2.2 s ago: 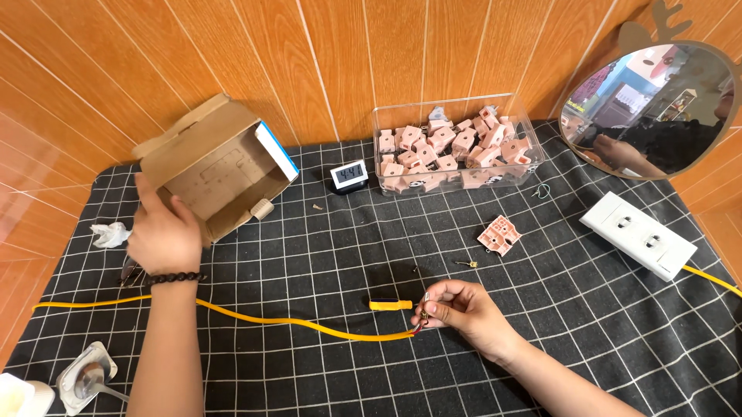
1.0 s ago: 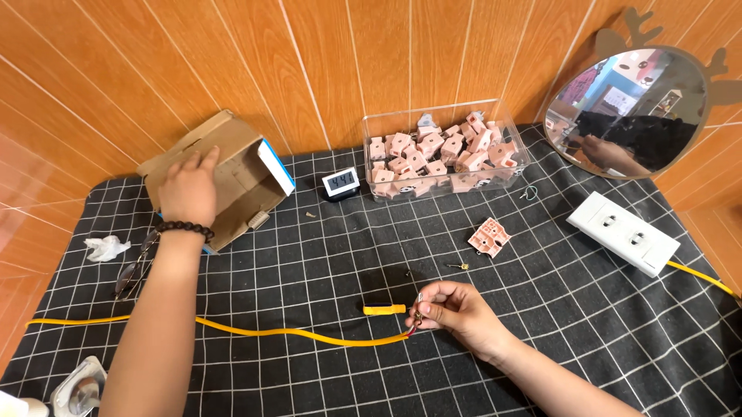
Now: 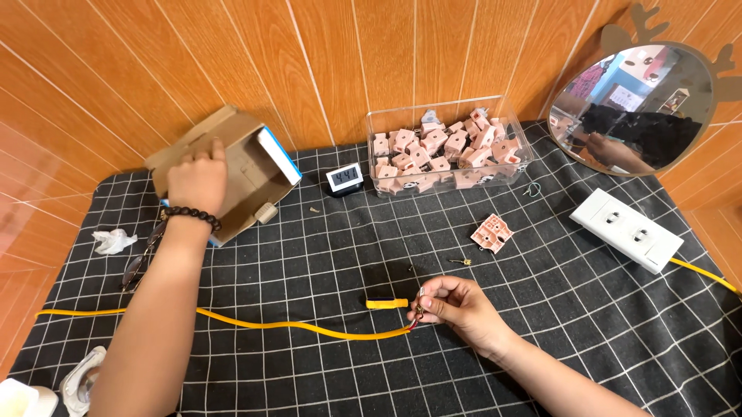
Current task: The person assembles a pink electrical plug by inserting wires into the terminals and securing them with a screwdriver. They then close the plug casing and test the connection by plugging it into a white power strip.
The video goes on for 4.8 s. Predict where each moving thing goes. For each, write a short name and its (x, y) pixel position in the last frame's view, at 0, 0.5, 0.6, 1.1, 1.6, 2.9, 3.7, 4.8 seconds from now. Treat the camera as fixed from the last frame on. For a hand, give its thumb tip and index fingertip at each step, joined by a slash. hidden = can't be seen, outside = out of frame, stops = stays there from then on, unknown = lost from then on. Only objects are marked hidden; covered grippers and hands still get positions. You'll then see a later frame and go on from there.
yellow-handled screwdriver: (400, 303) (400, 303) (400, 303) (400, 303) (355, 240) (368, 285) (374, 280) (393, 331)
yellow power cable: (236, 322) (238, 324) (238, 324) (235, 322) (241, 308) (247, 302) stops
left hand: (209, 166)/(214, 140) (205, 170)/(208, 136) (209, 170)/(212, 134) (378, 310)/(387, 282) (344, 251)/(353, 235) (367, 287)/(369, 290) (368, 290)/(379, 280) (397, 301)/(430, 294)
right hand: (422, 301)/(419, 299) (422, 303)/(419, 303) (422, 303)/(419, 302) (419, 305)/(416, 301) (442, 272)/(440, 269) (444, 277)/(444, 269) (445, 271)/(443, 266) (438, 269)/(435, 268)

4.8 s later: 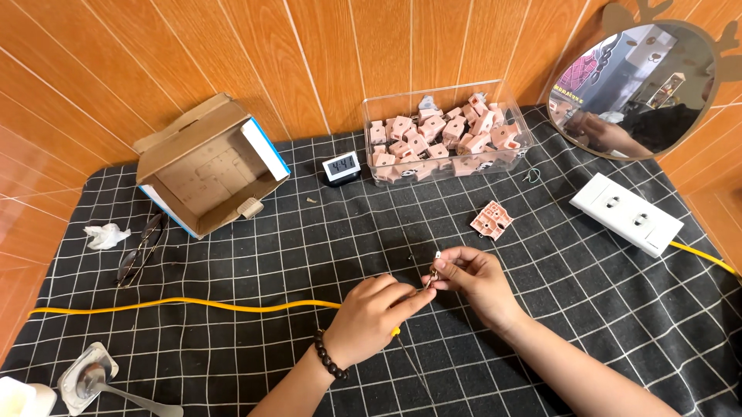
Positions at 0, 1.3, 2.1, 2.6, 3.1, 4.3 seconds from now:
yellow-handled screwdriver: (394, 330) (384, 318) (389, 320) (390, 323) (360, 274) (359, 274)
left hand: (397, 297)/(431, 290) (380, 293)/(411, 270) (383, 294)/(415, 274) (390, 293)/(416, 280) (372, 292)/(361, 264) (356, 283)/(370, 281)

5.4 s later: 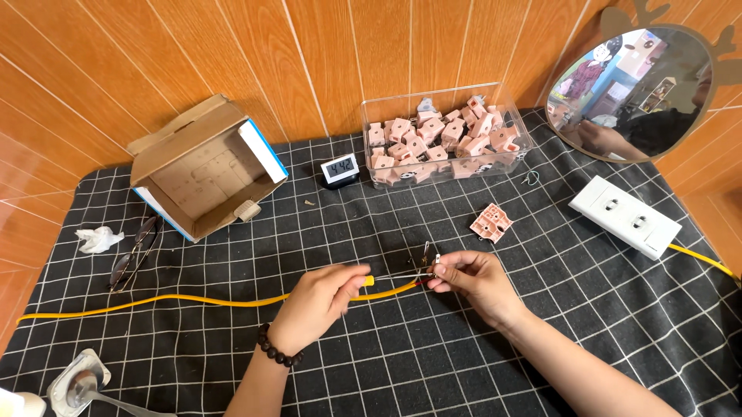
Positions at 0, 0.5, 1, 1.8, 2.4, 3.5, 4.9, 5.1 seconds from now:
yellow-handled screwdriver: (366, 280) (340, 257) (335, 266) stops
yellow power cable: (235, 303) (236, 303) (232, 301) (228, 315) (225, 318) (237, 313) (232, 331) (232, 332)
metal plug prong: (435, 265) (430, 264) (424, 253) (424, 240) hidden hidden hidden hidden
pink plug casing half: (496, 218) (496, 218) (496, 218) (499, 224) (439, 254) (434, 258) (402, 294) (403, 294)
left hand: (362, 284)/(366, 258) (342, 260)/(342, 250) (389, 289)/(387, 287) (391, 289)/(390, 283) (388, 289)/(409, 278) (377, 298)/(407, 282) (393, 281)/(402, 277) (394, 284)/(401, 280)
right hand: (439, 272)/(435, 265) (433, 264)/(431, 260) (465, 247)/(462, 236) (496, 229)/(502, 210) (425, 262)/(417, 246) (425, 265)/(420, 275) (401, 291)/(388, 301) (400, 292)/(390, 303)

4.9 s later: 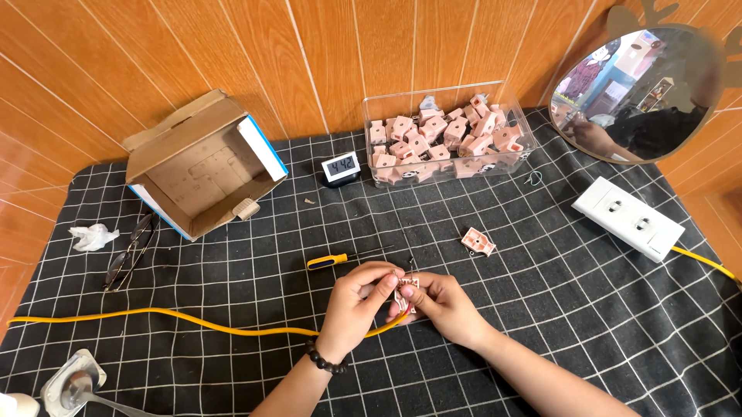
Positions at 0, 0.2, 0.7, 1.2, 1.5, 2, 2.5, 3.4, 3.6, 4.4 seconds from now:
yellow power cable: (230, 330) (230, 331) (230, 330) (222, 318) (223, 321) (223, 310) (221, 313) (229, 326) (228, 325) (225, 332)
pink plug casing half: (406, 292) (407, 292) (407, 290) (427, 263) (425, 262) (411, 266) (407, 270) (416, 278) (415, 277) (421, 277)
pink plug casing half: (478, 242) (478, 242) (478, 242) (478, 242) (478, 242) hidden hidden (363, 277) (363, 276) (406, 281)
left hand: (395, 279)/(405, 275) (397, 282)/(404, 278) (399, 284)/(404, 278) (399, 298)/(416, 280) (404, 300)/(420, 284) (496, 245)/(489, 242) (510, 255)/(501, 243) (367, 289)/(374, 270) (369, 290)/(366, 264) (406, 302)/(412, 281)
right hand: (403, 289)/(390, 299) (402, 290)/(392, 302) (399, 297)/(392, 304) (423, 257)/(410, 261) (423, 258)/(409, 260) (406, 260)/(399, 260) (401, 266)/(391, 263) (409, 274)/(395, 279) (409, 274)/(395, 279) (411, 279)/(402, 289)

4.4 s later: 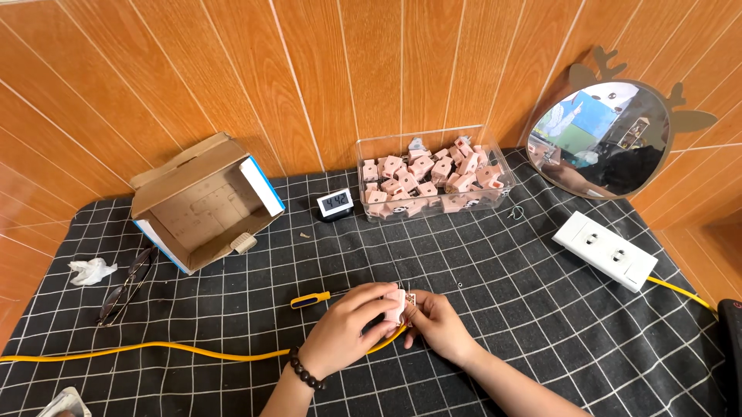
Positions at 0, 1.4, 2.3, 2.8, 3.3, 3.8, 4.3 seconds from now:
yellow power cable: (221, 357) (226, 353) (224, 352) (223, 345) (206, 340) (201, 332) (226, 326)
pink plug casing half: (408, 301) (412, 298) (409, 300) (401, 314) (367, 384) (363, 387) (405, 284)
pink plug casing half: (394, 305) (405, 299) (403, 297) (395, 312) (364, 379) (360, 382) (400, 285)
left hand: (394, 325)/(399, 305) (398, 321)/(408, 301) (401, 313)/(405, 289) (393, 309)/(408, 295) (438, 298)/(442, 291) (389, 285)/(382, 293) (397, 296)/(400, 287)
right hand: (399, 303)/(392, 314) (400, 308)/(390, 307) (395, 309)/(388, 305) (388, 327)/(384, 316) (373, 382)/(355, 361) (363, 388)/(360, 368) (391, 297)/(393, 279)

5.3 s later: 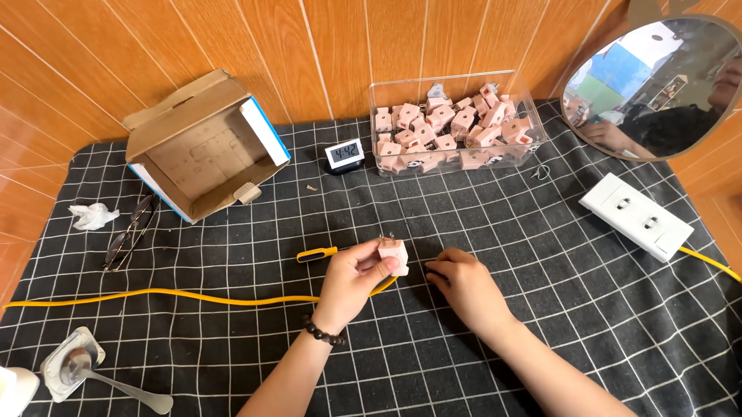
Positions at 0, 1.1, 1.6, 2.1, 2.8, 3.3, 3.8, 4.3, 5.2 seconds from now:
yellow-handled screwdriver: (329, 251) (329, 251) (339, 245) (371, 261) (377, 257) stops
yellow power cable: (218, 300) (221, 304) (232, 295) (232, 287) stops
pink plug casing half: (397, 257) (412, 266) (434, 239) (434, 235) (436, 234) (432, 233) stops
pink plug casing half: (391, 256) (405, 265) (429, 239) (430, 235) (429, 234) (425, 233) stops
left hand: (403, 262)/(397, 238) (411, 272)/(410, 248) (322, 257)/(331, 238) (374, 270)/(368, 258) (376, 270)/(373, 250) (380, 267)/(382, 256) (369, 260)/(369, 242) (381, 265)/(386, 249) (373, 257)/(372, 241)
right hand: (429, 275)/(427, 267) (405, 288)/(407, 268) (426, 255)/(429, 248) (426, 250)/(427, 242) stops

